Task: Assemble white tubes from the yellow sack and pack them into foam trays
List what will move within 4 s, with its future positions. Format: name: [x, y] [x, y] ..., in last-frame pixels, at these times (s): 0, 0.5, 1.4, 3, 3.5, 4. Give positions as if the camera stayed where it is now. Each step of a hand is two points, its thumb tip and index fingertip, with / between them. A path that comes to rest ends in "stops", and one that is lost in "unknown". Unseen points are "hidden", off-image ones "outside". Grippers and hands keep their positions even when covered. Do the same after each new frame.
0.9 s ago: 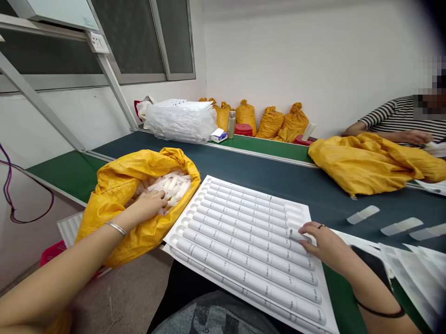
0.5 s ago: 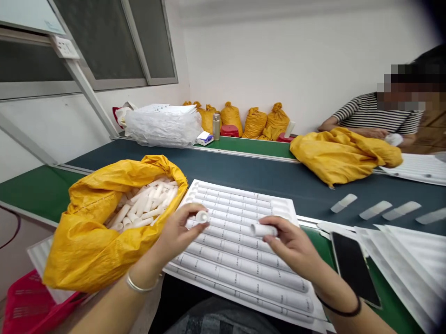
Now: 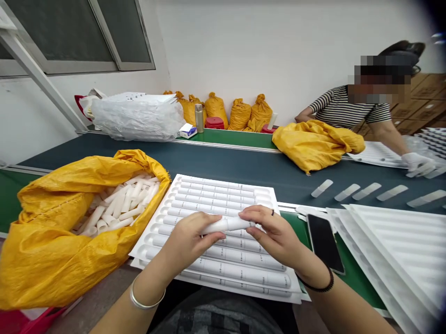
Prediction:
white plastic tube: [218, 225] [235, 232] [311, 176] stops
short white printed tube cap: [241, 222] [247, 229] [304, 183] stops
white plastic tube: hidden hidden hidden [222, 232] [289, 180] [292, 180]
short white printed tube cap: hidden hidden hidden [235, 231] [284, 186] [286, 188]
left hand: [220, 235]/[220, 219] [229, 242]/[237, 216] [144, 216]/[142, 217] [225, 240]/[228, 209] [131, 221]/[134, 219] [145, 212]/[144, 211]
right hand: [251, 230]/[241, 217] [248, 231]/[239, 223] [278, 199]/[279, 204] [237, 231]/[231, 218] [282, 189]/[286, 187] unknown

